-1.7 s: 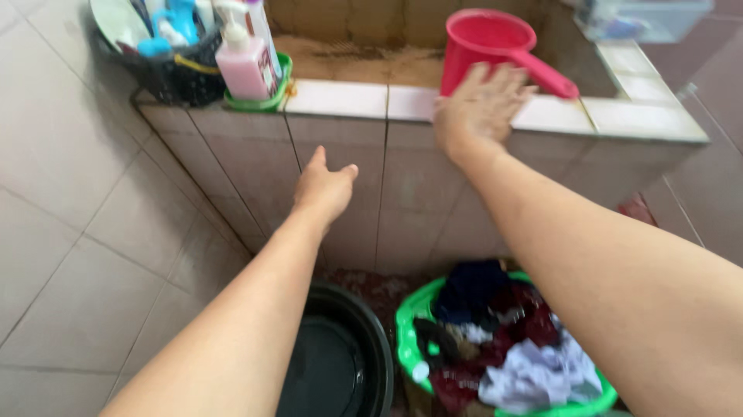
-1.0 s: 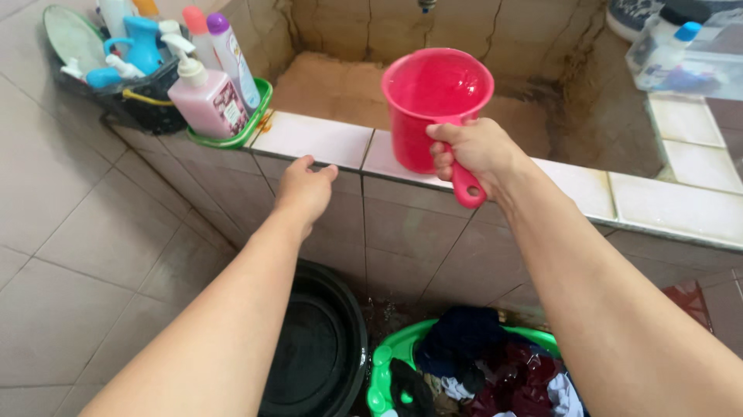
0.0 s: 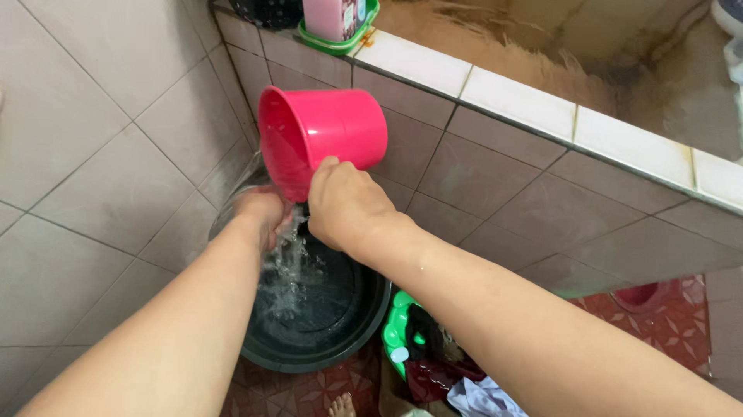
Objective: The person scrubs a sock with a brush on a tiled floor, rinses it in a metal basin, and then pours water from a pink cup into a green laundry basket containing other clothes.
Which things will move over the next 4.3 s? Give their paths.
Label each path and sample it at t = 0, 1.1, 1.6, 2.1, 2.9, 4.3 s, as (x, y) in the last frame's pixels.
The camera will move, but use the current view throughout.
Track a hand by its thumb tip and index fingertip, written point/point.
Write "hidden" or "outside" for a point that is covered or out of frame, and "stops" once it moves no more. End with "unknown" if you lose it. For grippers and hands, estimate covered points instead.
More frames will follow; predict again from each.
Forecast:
pink plastic water dipper: (323, 139) (636, 70) (588, 84) (558, 44) (451, 22) (569, 27)
left hand: (286, 193)/(285, 189) (515, 172)/(541, 114) (521, 155)/(561, 113) (510, 163)/(516, 95) (345, 119)/(301, 109) (486, 145)/(495, 78)
right hand: (327, 203)/(334, 183) (604, 113)/(617, 108) (570, 125)/(577, 131) (554, 56)/(562, 65) (459, 103)/(463, 90) (562, 64)/(569, 69)

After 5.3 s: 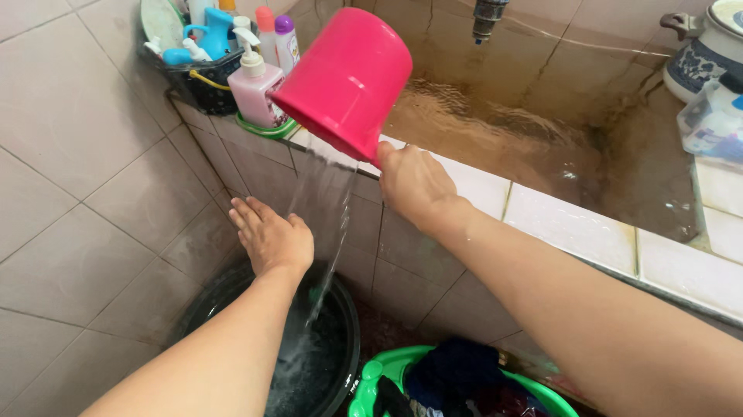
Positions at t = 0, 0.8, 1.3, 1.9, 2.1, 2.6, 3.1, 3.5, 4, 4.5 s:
pink plastic water dipper: (345, 85) (566, 110) (481, 94) (378, 97) (353, 101) (332, 84) (556, 88) (516, 112) (405, 95) (355, 87)
left hand: (291, 215)/(243, 199) (441, 199)/(431, 160) (435, 199)/(427, 152) (317, 225)/(258, 217) (300, 234)/(240, 226) (344, 208)/(315, 194) (435, 200)/(441, 156) (463, 203)/(472, 165) (372, 173)/(328, 164) (327, 211)/(282, 218)
right hand: (388, 170)/(387, 163) (543, 151)/(547, 159) (483, 131)/(489, 136) (396, 151)/(415, 140) (380, 170)/(393, 148) (399, 163)/(394, 149) (537, 132)/(542, 138) (504, 140)/(509, 152) (441, 138)/(447, 141) (392, 147)/(397, 122)

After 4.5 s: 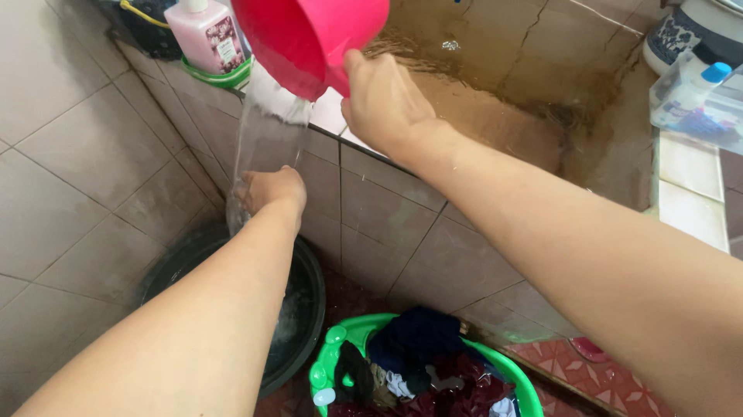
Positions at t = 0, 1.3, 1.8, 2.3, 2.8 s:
pink plastic water dipper: (308, 32) (499, 87) (400, 35) (311, 21) (364, 12)
left hand: (286, 170)/(241, 176) (419, 157)/(458, 124) (373, 133)/(324, 95) (275, 171)/(234, 170) (360, 152)/(315, 108)
right hand: (348, 101)/(353, 75) (485, 127)/(488, 134) (410, 85)/(419, 87) (358, 95)/(358, 86) (389, 88)/(395, 83)

